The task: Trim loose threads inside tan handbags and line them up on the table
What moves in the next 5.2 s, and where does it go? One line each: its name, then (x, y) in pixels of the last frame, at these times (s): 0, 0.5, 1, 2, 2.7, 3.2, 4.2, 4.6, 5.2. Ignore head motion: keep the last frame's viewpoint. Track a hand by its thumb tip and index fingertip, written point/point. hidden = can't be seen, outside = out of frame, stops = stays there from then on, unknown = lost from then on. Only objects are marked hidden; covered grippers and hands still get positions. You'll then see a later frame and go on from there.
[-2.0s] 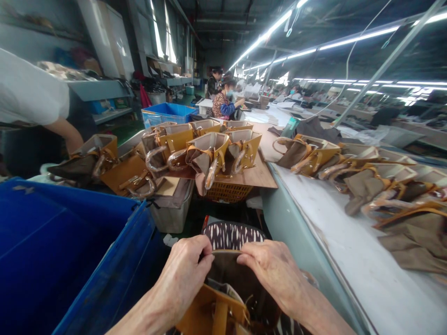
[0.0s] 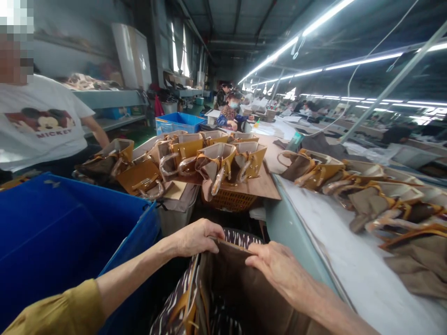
tan and brown handbag: (234, 290) (242, 288) (239, 288) (236, 285) (224, 274) (219, 279) (221, 277) (220, 277) (216, 275)
left hand: (216, 254)/(225, 251) (224, 245)/(234, 251) unknown
right hand: (250, 257)/(253, 267) (250, 252)/(245, 249) (244, 245)/(244, 251) (233, 245)/(232, 248) (237, 231)/(242, 240) (239, 242)/(242, 250) (237, 239)/(237, 248) (238, 242)/(233, 244) (231, 242)/(224, 245)

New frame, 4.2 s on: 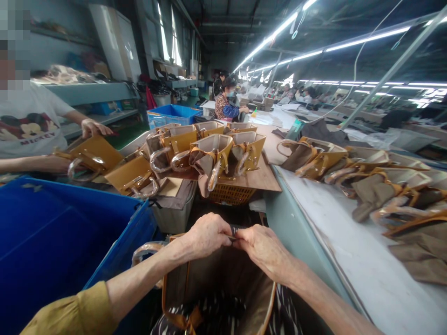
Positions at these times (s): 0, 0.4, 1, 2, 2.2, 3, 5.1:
tan and brown handbag: (218, 284) (217, 284) (212, 283) (215, 287) (216, 287) (212, 285) (204, 279)
left hand: (227, 243)/(228, 248) (223, 243)/(229, 246) (202, 248)/(210, 240) (207, 239)/(209, 245) (209, 240)/(211, 246) (191, 248)/(201, 242) (200, 262)/(202, 261)
right hand: (235, 240)/(236, 249) (236, 243)/(231, 245) (229, 244)/(221, 247) (227, 244)/(219, 247) (227, 243)/(222, 247) (219, 242)/(220, 256) (216, 247)/(212, 257)

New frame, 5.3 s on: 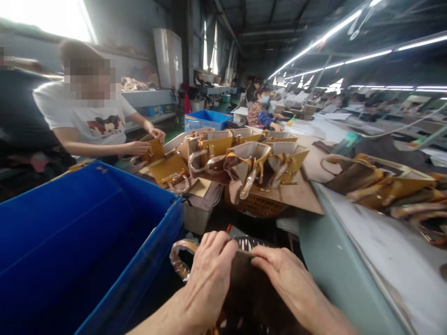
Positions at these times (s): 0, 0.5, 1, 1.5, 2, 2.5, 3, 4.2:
tan and brown handbag: (248, 298) (244, 294) (247, 298) (248, 302) (246, 298) (240, 298) (235, 299) (237, 313)
left hand: (227, 253)/(236, 257) (230, 251)/(237, 259) (233, 250)/(237, 260) (232, 250)/(238, 259) (230, 254)/(237, 259) (223, 258)/(227, 260) (220, 258)/(225, 260) (220, 275)/(218, 278)
right hand: (254, 256)/(251, 270) (253, 257)/(248, 266) (254, 255)/(255, 273) (253, 258)/(258, 277) (244, 253)/(244, 270) (245, 257)/(245, 275) (232, 257)/(231, 272) (225, 273)/(237, 291)

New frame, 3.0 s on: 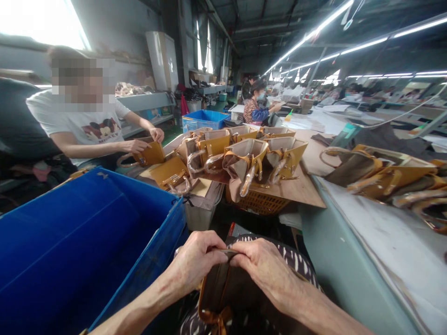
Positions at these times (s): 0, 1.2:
tan and brown handbag: (237, 296) (239, 310)
left hand: (222, 257)/(227, 258) (222, 273)/(221, 276)
right hand: (234, 256)/(233, 270) (227, 271)/(239, 289)

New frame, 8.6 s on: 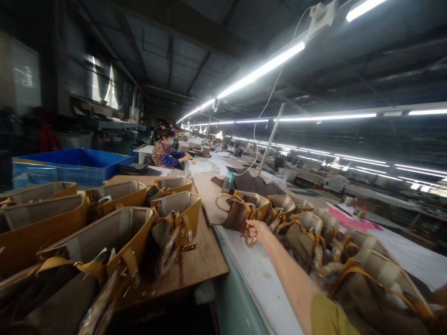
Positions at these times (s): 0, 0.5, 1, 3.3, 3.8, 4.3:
tan and brown handbag: (246, 210) (268, 334) hidden hidden hidden hidden
right hand: (246, 215)/(244, 217) outside/(314, 333) unknown

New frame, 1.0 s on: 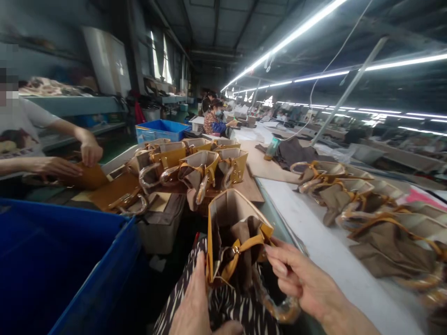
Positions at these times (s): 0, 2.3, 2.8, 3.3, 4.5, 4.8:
tan and brown handbag: (237, 244) (230, 278) (227, 271) (240, 284) (251, 302) (248, 294)
right hand: (266, 250)/(266, 248) (261, 298)/(266, 267) (255, 273)/(241, 249) (280, 260)/(260, 249) (269, 286)/(251, 263) (271, 289)/(251, 262)

